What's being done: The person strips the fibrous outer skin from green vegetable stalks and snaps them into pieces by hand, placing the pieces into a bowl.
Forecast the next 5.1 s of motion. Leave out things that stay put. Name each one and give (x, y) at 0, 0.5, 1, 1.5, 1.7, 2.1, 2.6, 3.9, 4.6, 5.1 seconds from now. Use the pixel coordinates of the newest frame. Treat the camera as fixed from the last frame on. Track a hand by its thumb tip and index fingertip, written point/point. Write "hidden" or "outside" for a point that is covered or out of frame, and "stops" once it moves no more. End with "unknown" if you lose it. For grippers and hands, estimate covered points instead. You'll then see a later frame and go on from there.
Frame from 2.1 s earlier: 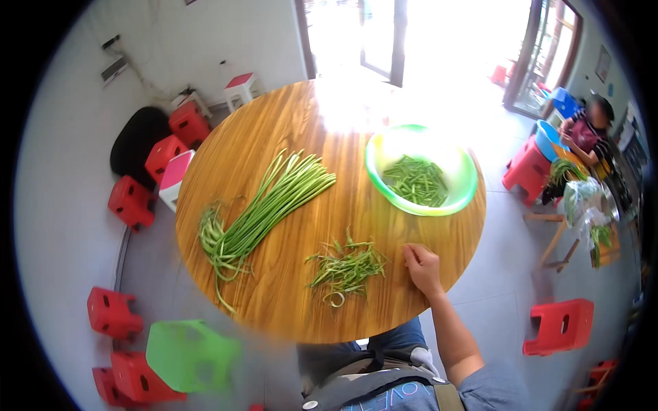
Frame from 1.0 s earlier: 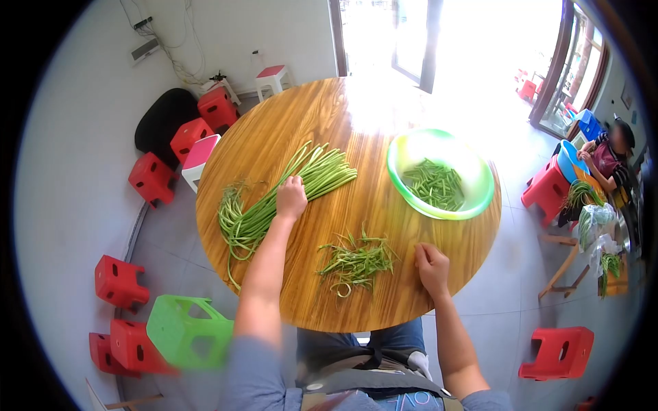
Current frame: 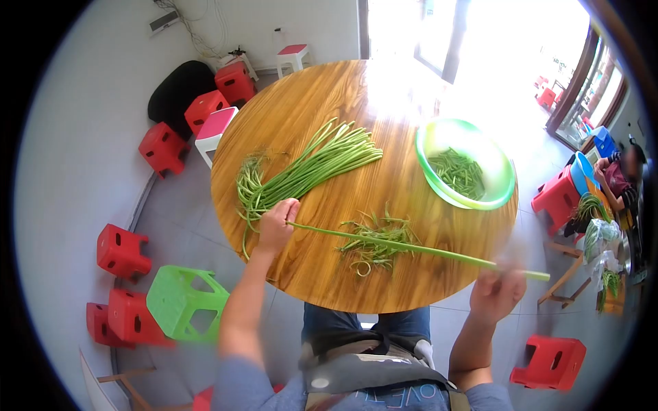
long green garlic scape stalk: (386, 242) (425, 344) (313, 260) (346, 251) (357, 244) (362, 243) (359, 241) (363, 242) (361, 242) (370, 245)
left hand: (298, 204)/(295, 201) (260, 185)/(266, 187) (331, 228)/(342, 233) (372, 217)/(380, 221) (385, 197)/(394, 202) (382, 197)/(385, 206) (371, 194)/(377, 201) (378, 197)/(385, 199) (363, 186)/(372, 186) (386, 203)/(392, 212)
right hand: (522, 276)/(502, 266) (475, 252)/(462, 267) (357, 279)/(353, 279) (403, 186)/(396, 181) (402, 176)/(397, 174) (395, 181)/(389, 181) (380, 196)/(378, 190) (386, 191)/(388, 187) (387, 194)/(386, 190) (396, 183)/(390, 191)

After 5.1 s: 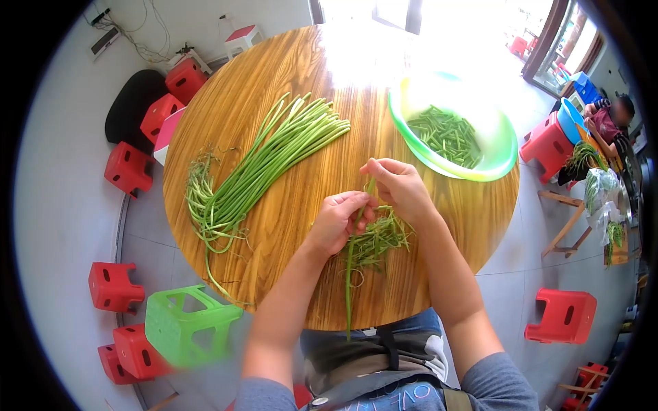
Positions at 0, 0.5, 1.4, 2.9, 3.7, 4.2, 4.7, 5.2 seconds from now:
long green garlic scape stalk: (351, 252) (342, 257) (351, 245) (344, 252) (324, 241) (325, 240) (327, 245) (340, 257)
left hand: (363, 193)/(373, 204) (346, 186)/(356, 194) (354, 192)/(369, 196) (354, 188)/(363, 198) (312, 174)/(328, 169) (317, 176)/(332, 172) (324, 177)/(341, 174) (357, 193)/(372, 197)
right hand: (372, 165)/(365, 176) (351, 184)/(350, 176) (366, 171)/(369, 165) (369, 169)/(368, 165) (358, 206)/(367, 203) (382, 156)/(361, 166) (375, 160)/(364, 176) (371, 163)/(367, 173)

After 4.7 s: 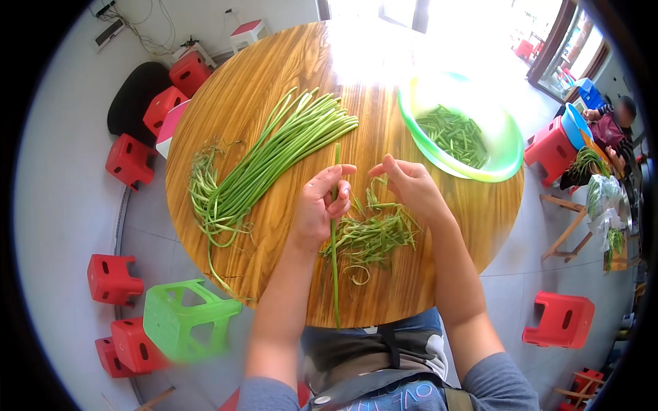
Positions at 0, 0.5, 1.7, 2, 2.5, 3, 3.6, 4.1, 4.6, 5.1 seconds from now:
long green garlic scape stalk: (334, 241) (347, 254) (341, 251) (341, 259) (348, 248) (332, 246) (336, 246) (339, 247) (338, 246) (345, 249)
left hand: (333, 172)/(350, 170) (367, 189)/(381, 194) (351, 174)/(368, 177) (359, 182)/(372, 185) (338, 175)/(350, 177) (307, 165)/(318, 163) (314, 166)/(327, 165) (319, 167)/(331, 165) (325, 167)/(340, 164) (350, 182)/(368, 185)
right hand: (385, 157)/(373, 173) (381, 160)/(376, 170) (398, 149)/(388, 157) (366, 177)/(367, 172) (357, 193)/(356, 187) (361, 230)/(364, 224) (386, 223)/(391, 218) (411, 223)/(414, 217) (455, 150)/(458, 145) (371, 156)/(363, 163)

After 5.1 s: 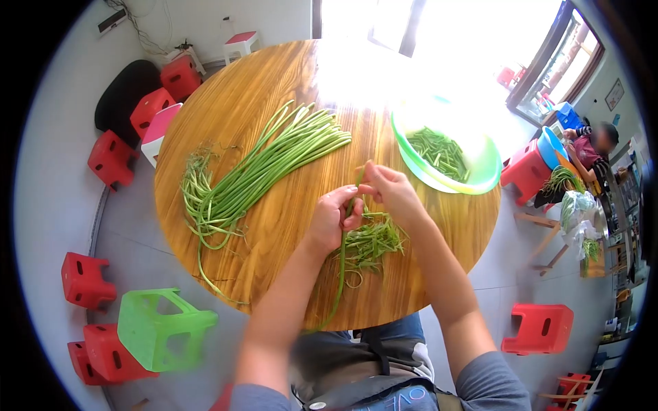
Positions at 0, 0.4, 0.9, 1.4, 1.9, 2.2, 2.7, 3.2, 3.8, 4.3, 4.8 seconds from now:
left hand: (350, 189)/(366, 192) (359, 193)/(366, 203) (344, 189)/(353, 199) (347, 180)/(359, 183) (343, 182)/(354, 187) (302, 167)/(316, 167) (343, 180)/(358, 182) (366, 193)/(375, 200) (346, 191)/(353, 198) (346, 178)/(357, 176) (367, 197)/(372, 203)
right hand: (370, 166)/(361, 173) (367, 170)/(361, 174) (357, 188)/(355, 181) (373, 168)/(364, 174) (358, 187)/(359, 182) (362, 231)/(359, 231) (364, 195)/(364, 189) (376, 170)/(369, 178) (352, 195)/(352, 188) (385, 162)/(377, 173) (372, 169)/(375, 168)

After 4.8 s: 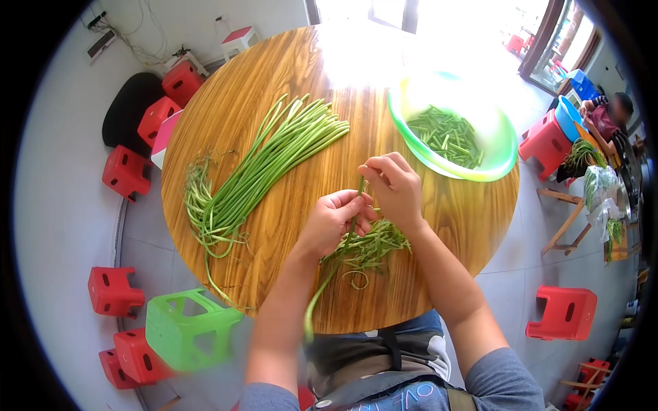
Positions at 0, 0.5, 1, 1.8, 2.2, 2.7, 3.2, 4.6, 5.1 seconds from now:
long green garlic scape stalk: (334, 265) (320, 245) (322, 262) (338, 271) (331, 274) (336, 271) (340, 263) (341, 214) (337, 217)
left hand: (362, 197)/(370, 201) (304, 174)/(315, 165) (349, 190)/(360, 197) (343, 189)/(352, 195) (335, 182)/(353, 184) (339, 184)/(351, 196) (347, 183)/(358, 196) (345, 195)/(356, 205) (344, 193)/(350, 206)
right hand: (364, 166)/(369, 164) (356, 220)/(351, 215) (363, 169)/(359, 174) (351, 187)/(349, 179) (420, 139)/(428, 128) (431, 135)/(437, 124) (358, 185)/(362, 182) (371, 163)/(364, 168) (350, 192)/(349, 185)

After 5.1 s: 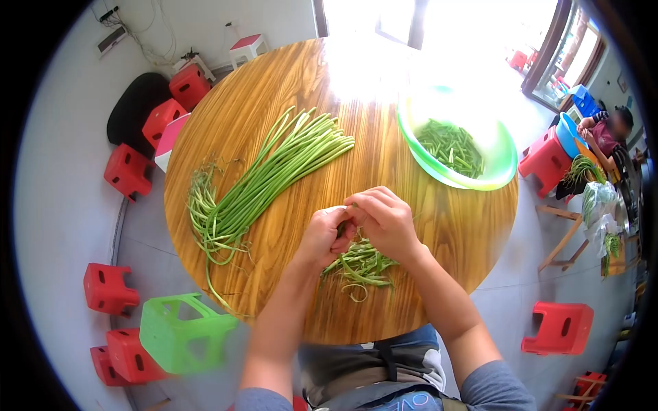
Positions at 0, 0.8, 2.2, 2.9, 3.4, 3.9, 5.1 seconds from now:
long green garlic scape stalk: (340, 231) (346, 270) (323, 260) (345, 265) (318, 240) (336, 256) (335, 260)
left hand: (347, 208)/(353, 221) (355, 206)/(362, 206) (344, 195)/(354, 200) (347, 199)/(351, 195) (288, 185)/(300, 177) (336, 194)/(346, 200) (343, 206)/(352, 219)
right hand: (355, 207)/(354, 201) (363, 190)/(359, 197) (393, 173)/(379, 176) (362, 201)/(366, 205) (411, 175)/(411, 183) (368, 196)/(372, 193) (350, 213)/(351, 207)

